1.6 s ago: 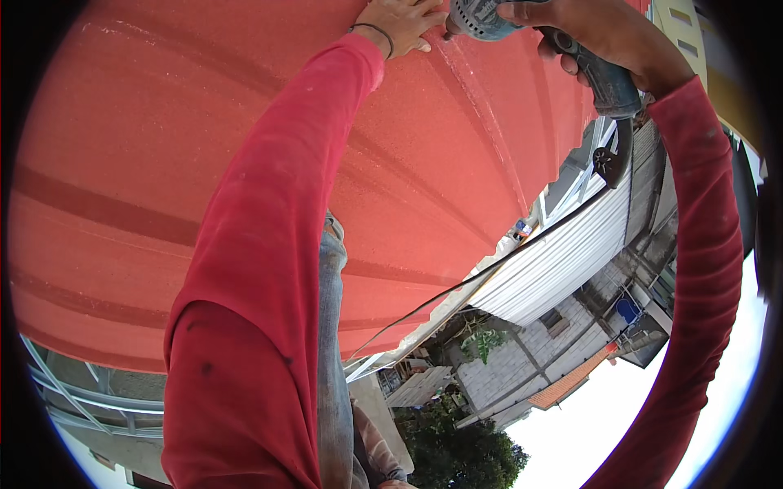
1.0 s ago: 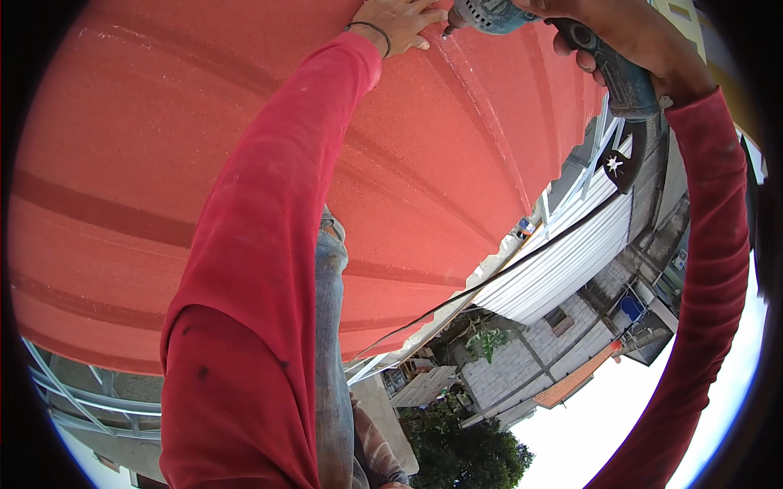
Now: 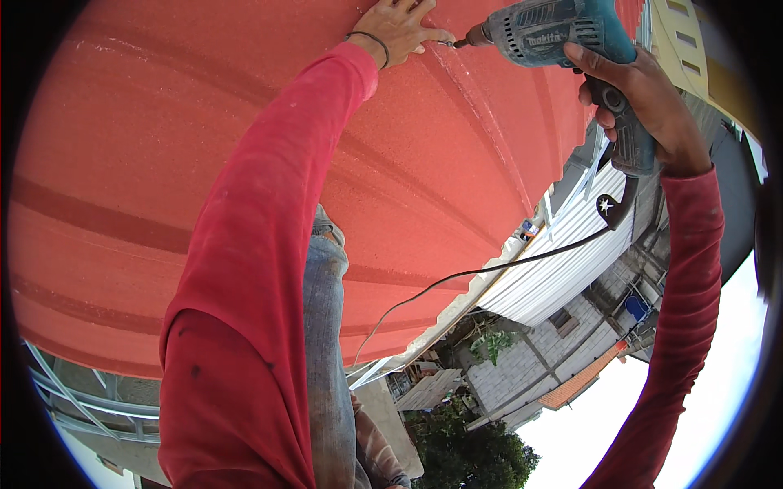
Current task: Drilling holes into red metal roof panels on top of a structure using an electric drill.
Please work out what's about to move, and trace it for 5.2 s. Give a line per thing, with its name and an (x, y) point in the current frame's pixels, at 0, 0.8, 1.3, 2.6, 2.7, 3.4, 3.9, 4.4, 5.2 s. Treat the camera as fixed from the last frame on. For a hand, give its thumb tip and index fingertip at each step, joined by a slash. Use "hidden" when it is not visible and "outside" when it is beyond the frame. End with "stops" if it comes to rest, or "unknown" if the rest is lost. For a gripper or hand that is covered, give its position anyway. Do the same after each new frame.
teal corded electric drill: (563, 34) (574, 50) (568, 46) (518, 129) (509, 138) (563, 140) (568, 93) (568, 84) (561, 70)
small metal roofing screw: (447, 44) (444, 37) (444, 36) (463, 38) (446, 35) (443, 45) (446, 40) stops
left hand: (424, 49)/(450, 31) (451, 45)/(440, 35) (450, 42)/(442, 37) (443, 51)/(443, 58) (439, 35)/(441, 43) (441, 39)/(440, 43) (442, 41)/(441, 38) (435, 40)/(442, 37) (443, 43)/(443, 36)
right hand: (564, 44)/(584, 75) (583, 75)/(585, 88) (557, 60)/(585, 79) (505, 150)/(527, 122) (500, 160)/(520, 154) (554, 161)/(558, 167) (563, 109)/(569, 119) (565, 104)/(571, 117) (553, 95)/(576, 100)

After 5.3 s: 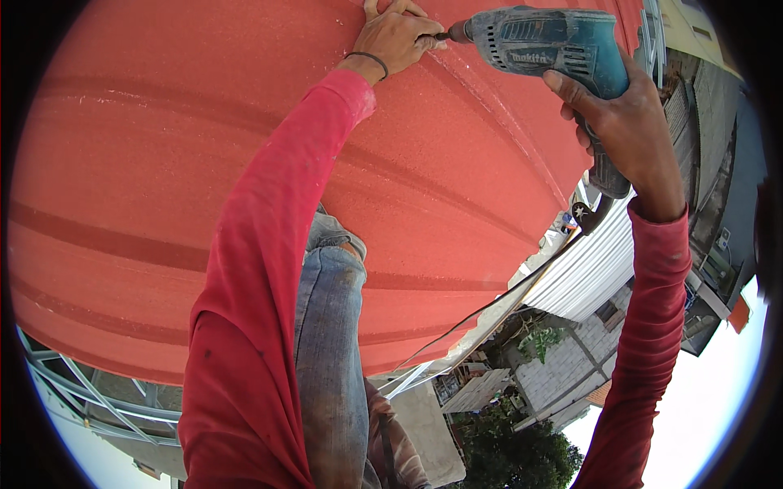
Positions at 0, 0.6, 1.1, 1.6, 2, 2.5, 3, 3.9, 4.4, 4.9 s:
teal corded electric drill: (551, 46) (586, 52) (580, 50) (570, 66) (549, 97) (537, 117) (550, 66) (551, 56) (539, 58) (541, 65)
left hand: (438, 41)/(439, 34) (624, 73)/(598, 45) (616, 54)/(590, 45) (596, 64)/(579, 58) (429, 45)/(436, 29) (431, 44)/(436, 39) (431, 36)/(433, 33) (438, 42)/(436, 34) (436, 47)/(437, 34) (427, 50)/(439, 27)
right hand: (547, 79)/(577, 77) (562, 98)/(577, 83) (556, 102)/(570, 74) (543, 111)/(562, 82) (533, 131)/(554, 118) (521, 149)/(551, 133) (542, 98)/(564, 91) (540, 84)/(564, 83) (534, 87)/(555, 82) (531, 95)/(551, 80)

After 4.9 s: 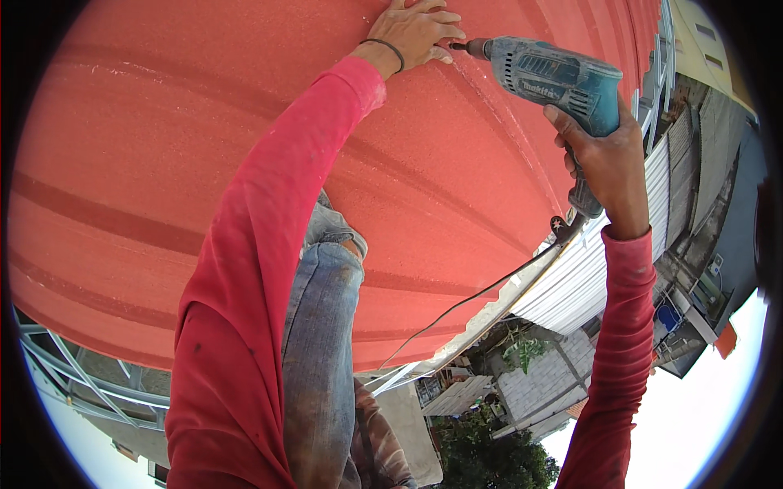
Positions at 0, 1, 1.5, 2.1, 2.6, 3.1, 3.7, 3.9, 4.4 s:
teal corded electric drill: (560, 82) (552, 84) (546, 78) (533, 68) (535, 327) (433, 402) (464, 467) outside hidden
left hand: (446, 54)/(461, 32) (436, 59)/(460, 32) (436, 59)/(460, 32) (393, 113)/(415, 65) (242, 358)/(230, 343) (306, 442)/(304, 433) (251, 451)/(246, 436) (251, 462)/(239, 437) (259, 471)/(241, 441)
right hand: (548, 110)/(568, 97) (538, 113)/(564, 88) (533, 113)/(562, 85) (525, 95)/(557, 78) (524, 340)/(518, 340) (427, 406)/(431, 408) (459, 475)/(461, 472) outside outside

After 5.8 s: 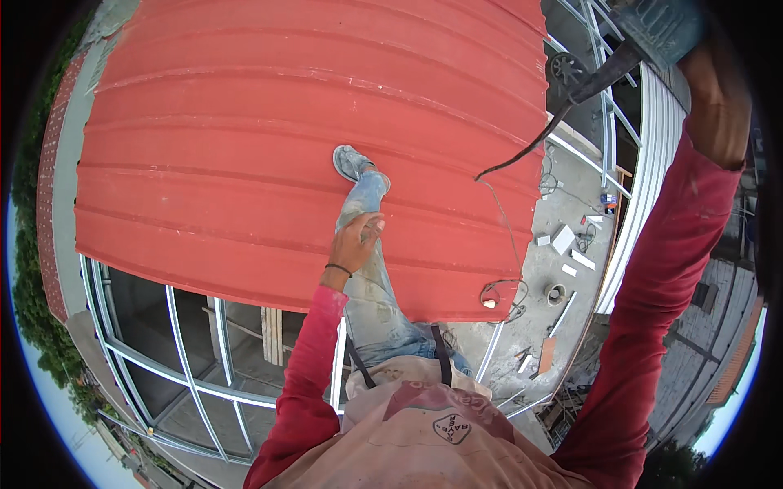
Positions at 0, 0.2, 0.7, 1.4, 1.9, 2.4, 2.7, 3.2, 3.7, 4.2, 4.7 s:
teal corded electric drill: (655, 27) (443, 65) (405, 81) (398, 78) (399, 77) (402, 77) stops
left hand: (383, 224)/(380, 215) (361, 182)/(359, 179) (358, 132)/(354, 122) (383, 93)/(384, 81) (390, 92)/(389, 87) stops

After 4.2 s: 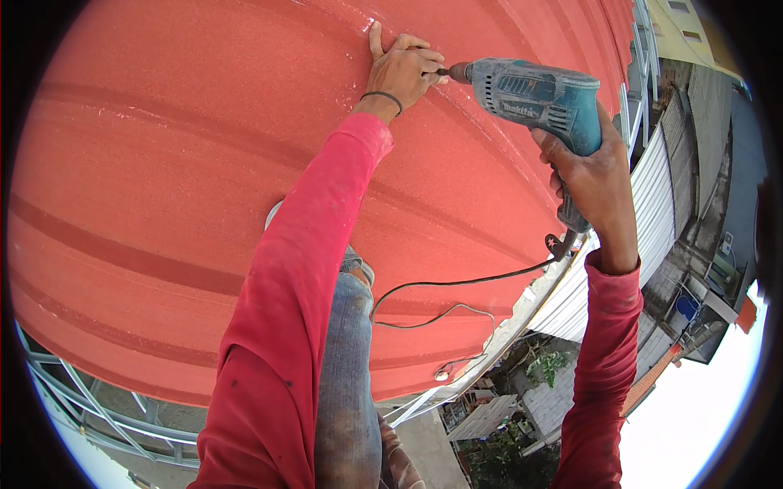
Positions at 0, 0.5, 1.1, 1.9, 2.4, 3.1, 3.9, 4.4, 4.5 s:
teal corded electric drill: (538, 98) (542, 95) (530, 71) (567, 135) (510, 217) (549, 139) (545, 116) stops
right hand: (537, 133)/(555, 119) (543, 129)/(560, 121) (533, 104)/(555, 79) (563, 165)/(575, 162) (503, 237)/(506, 238) (543, 163)/(552, 167) (542, 143)/(554, 139) (545, 141)/(554, 141) (541, 140)/(552, 135)

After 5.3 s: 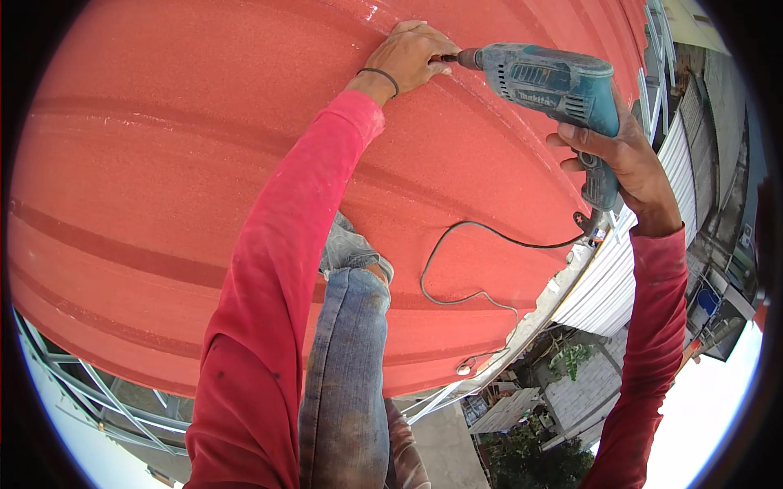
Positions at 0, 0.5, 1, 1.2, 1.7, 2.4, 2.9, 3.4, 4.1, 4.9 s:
teal corded electric drill: (553, 86) (550, 82) (539, 100) (514, 129) (533, 114) (545, 119) (549, 130) (537, 139) (551, 145) (564, 153)
small metal roofing screw: (437, 59) (438, 58) (436, 58) (437, 57) (439, 56) (441, 55) (439, 57) (438, 56) (445, 61) (454, 65)
left hand: (447, 67)/(453, 48) (448, 68)/(455, 50) (445, 66)/(454, 50) (442, 66)/(456, 51) (445, 70)/(445, 54) (443, 70)/(440, 51) (440, 62)/(439, 49) (440, 65)/(442, 50) (443, 62)/(450, 58) (455, 70)/(461, 64)
right hand: (564, 120)/(575, 79) (544, 116)/(565, 92) (531, 140)/(564, 100) (521, 170)/(543, 116) (520, 153)/(561, 112) (532, 156)/(565, 132) (552, 153)/(552, 155) (530, 168)/(541, 167) (548, 171)/(551, 174) (564, 180)/(563, 181)

